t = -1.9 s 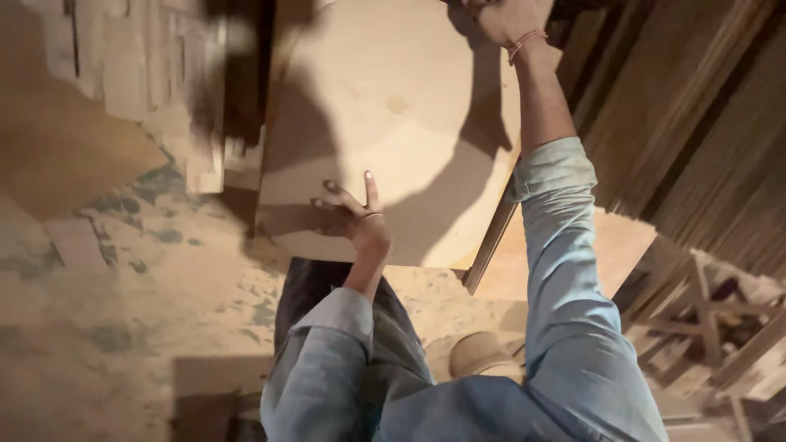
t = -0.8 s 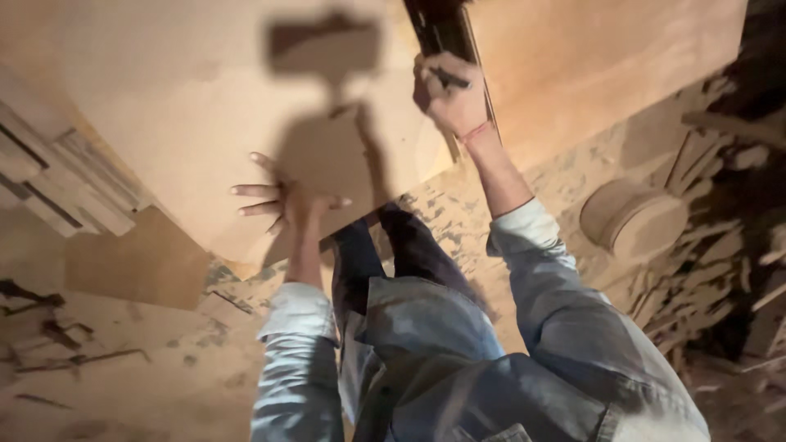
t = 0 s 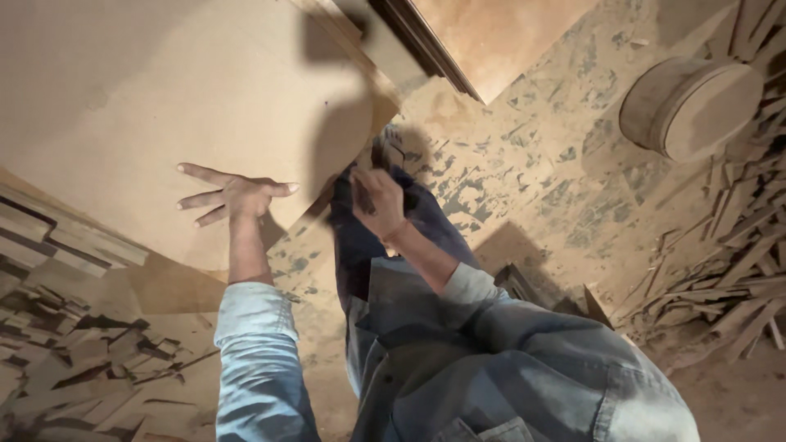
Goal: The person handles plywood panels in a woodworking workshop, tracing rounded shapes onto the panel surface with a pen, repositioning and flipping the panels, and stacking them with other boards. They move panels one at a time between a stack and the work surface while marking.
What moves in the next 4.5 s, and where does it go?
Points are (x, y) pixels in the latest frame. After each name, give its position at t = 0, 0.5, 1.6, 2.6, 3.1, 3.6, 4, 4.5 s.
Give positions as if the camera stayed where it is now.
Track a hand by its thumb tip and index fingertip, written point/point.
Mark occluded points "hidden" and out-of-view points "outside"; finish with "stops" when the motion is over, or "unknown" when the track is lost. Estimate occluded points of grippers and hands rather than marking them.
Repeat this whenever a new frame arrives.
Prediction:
rounded pale wooden template: (172, 86) (138, 81) (453, 120) (507, 32) stops
dark pen: (361, 194) (366, 92) (603, 137) (381, 93) (415, 54) (372, 181) (266, 286) (196, 336)
rectangular plywood panel: (172, 92) (172, 92) (172, 92) (231, 87) (195, 46) (284, 187) (260, 278) (209, 284)
left hand: (291, 179)/(177, 177) (267, 187)/(181, 192) (393, 224)/(357, 214) (211, 238)/(210, 252) (313, 277)/(315, 273) (331, 347)/(335, 338) (305, 398)/(299, 392) (256, 392)/(267, 388)
right hand: (353, 187)/(351, 171) (348, 94)/(355, 61) (603, 102)/(601, 122) (354, 100)/(368, 64) (387, 58)/(406, 47) (348, 179)/(358, 184) (243, 291)/(259, 290) (187, 353)/(188, 336)

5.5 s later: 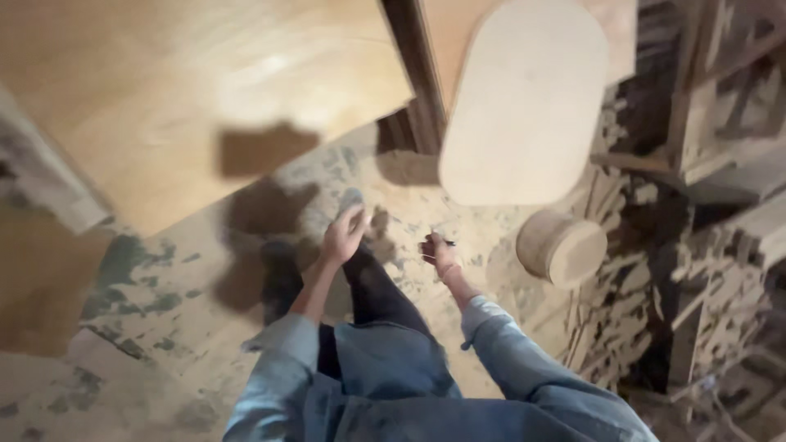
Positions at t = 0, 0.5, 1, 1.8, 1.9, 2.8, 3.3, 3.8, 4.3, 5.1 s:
rounded pale wooden template: (526, 98) (523, 118) (448, 178) (252, 50) (245, 49) (218, 1) outside outside (234, 3) (236, 6)
dark pen: (443, 242) (518, 263) (514, 250) (418, 69) (420, 57) (425, 76) (429, 73) (418, 74) stops
left hand: (374, 209)/(365, 195) (439, 198)/(429, 201) (374, 286)/(369, 284) (284, 209)/(185, 196) (277, 195)/(180, 185) (252, 196)/(162, 163) (253, 188)/(160, 156) (251, 183)/(154, 149) (252, 181)/(167, 156) (246, 176)/(205, 185)
right hand: (430, 220)/(420, 228) (524, 242)/(514, 244) (512, 226)/(493, 217) (393, 74)/(414, 49) (387, 57)/(408, 29) (399, 121)/(408, 41) (402, 116)/(416, 32) (392, 119)/(411, 31) (384, 121)/(405, 38) (388, 122)/(410, 44)

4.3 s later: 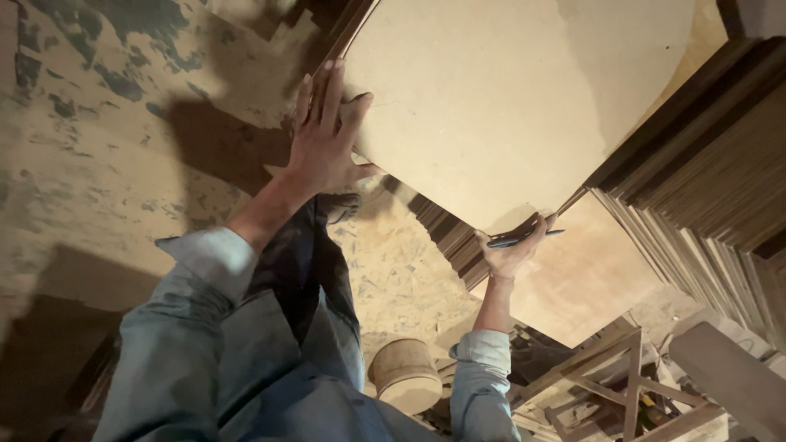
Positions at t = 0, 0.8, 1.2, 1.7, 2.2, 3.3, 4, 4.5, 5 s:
rounded pale wooden template: (510, 83) (504, 81) (504, 85) (497, 85) (499, 85) (475, 55) (459, 81) (506, 60) (500, 30)
dark pen: (523, 238) (521, 239) (523, 237) (518, 237) (515, 236) (487, 210) (492, 226) (460, 181) (362, 150)
left hand: (378, 169)/(367, 96) (377, 161)/(351, 133) (380, 162)/(346, 139) (377, 156)/(346, 130) (376, 160)/(338, 130) (340, 143)/(318, 55) (449, 168)/(455, 100) (445, 127)/(464, 72) (434, 114)/(450, 69)
right hand: (474, 231)/(542, 215) (472, 232)/(537, 217) (474, 230)/(537, 215) (470, 228)/(531, 216) (467, 228)/(526, 217) (434, 198)/(484, 200) (456, 213)/(495, 213) (439, 157)/(447, 129) (354, 135)/(350, 119)

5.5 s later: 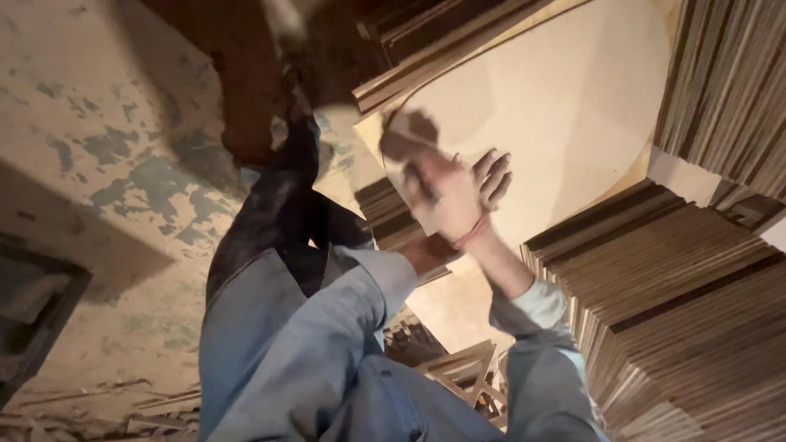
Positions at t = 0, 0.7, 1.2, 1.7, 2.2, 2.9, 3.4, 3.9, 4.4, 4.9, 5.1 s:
rounded pale wooden template: (528, 123) (530, 132) (515, 126) (508, 117) (519, 123) (506, 113) (496, 109) (512, 95) (500, 103) (493, 115) (422, 198)
dark pen: (420, 182) (430, 91) (520, 133) (593, 166) (653, 194) (479, 270) (401, 250) (471, 263) (480, 238) (461, 245) (398, 295)
left hand: (475, 190)/(489, 151) (447, 160)/(485, 141) (453, 204)/(503, 163) (451, 210)/(495, 157) (447, 213)/(489, 150) (433, 202)/(480, 128) (427, 192)/(478, 121) (414, 178)/(457, 118) (419, 103)/(420, 45) (380, 115)/(385, 71) (330, 200)/(334, 182)
right hand: (413, 175)/(408, 162) (433, 96)/(426, 86) unknown

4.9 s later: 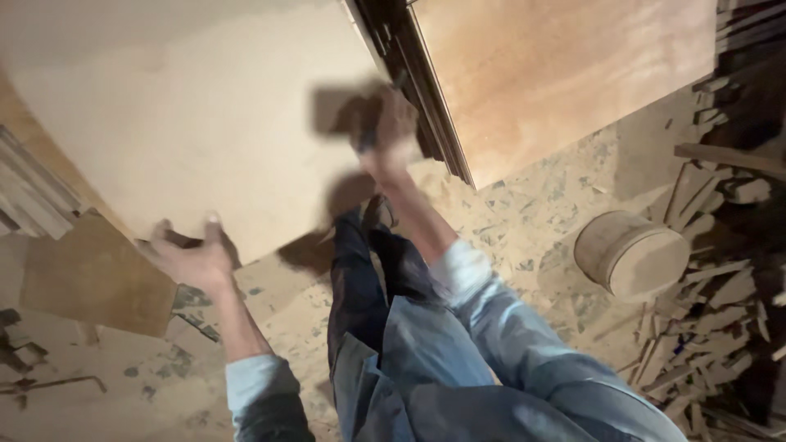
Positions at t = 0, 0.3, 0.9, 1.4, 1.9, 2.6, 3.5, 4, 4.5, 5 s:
rounded pale wooden template: (196, 98) (332, 155) (579, 104) (555, 115) stops
dark pen: (375, 123) (485, 182) (646, 221) (414, 105) (428, 172) (369, 264) (244, 304) (426, 222) (417, 158) (583, 210)
rectangular plywood panel: (184, 98) (184, 98) (184, 98) (255, 120) (260, 114) (248, 262) (117, 285) stops
rectangular plywood panel: hidden hidden hidden hidden hidden (170, 114) (170, 114) (207, 141) (222, 122) (215, 119)
left hand: (214, 221)/(164, 226) (294, 271)/(266, 272) (452, 217)/(428, 188) (196, 229)/(150, 255) (240, 308)/(223, 312) (228, 423)/(232, 418) (188, 342)/(188, 338) (193, 251)/(137, 260) (195, 240)/(155, 251) (362, 229)/(363, 219)
right hand: (364, 114)/(375, 95) (470, 168)/(478, 163) (640, 198)/(646, 197) (396, 104)/(411, 71) (407, 167)/(428, 142) (345, 255)/(345, 252) (221, 310)/(223, 298) (406, 196)/(391, 189) (421, 125)/(407, 114) (578, 192)/(614, 191)

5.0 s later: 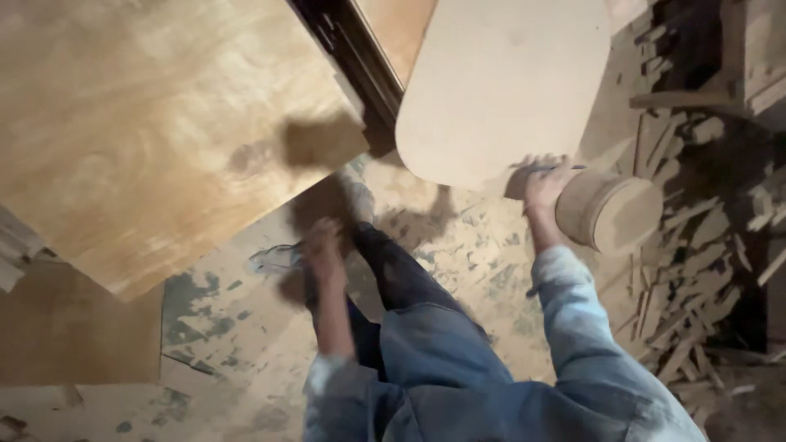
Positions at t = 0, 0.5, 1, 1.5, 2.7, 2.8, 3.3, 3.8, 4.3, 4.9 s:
rounded pale wooden template: (506, 80) (495, 86) (327, 166) (211, 123) (190, 76) (187, 77) (191, 80) (204, 97) (201, 94) (204, 113)
dark pen: (547, 167) (548, 187) (481, 212) (383, 142) (369, 120) (366, 120) (364, 112) (362, 116) (358, 118) (358, 124)
left hand: (330, 225)/(328, 214) (420, 160)/(407, 153) (295, 311)/(276, 306) (261, 266)/(172, 262) (241, 247)/(163, 238) (238, 245)/(158, 237) (230, 236)/(149, 235) (228, 234)/(163, 241) (233, 236)/(155, 227) (225, 235)/(149, 231)
right hand: (538, 150)/(572, 142) (549, 163)/(545, 170) (464, 201)/(472, 198) (352, 170)/(380, 111) (349, 166)/(365, 78) (347, 164)/(359, 79) (347, 153)/(355, 73) (343, 158)/(353, 82) (340, 159)/(349, 83) (339, 164)/(349, 91)

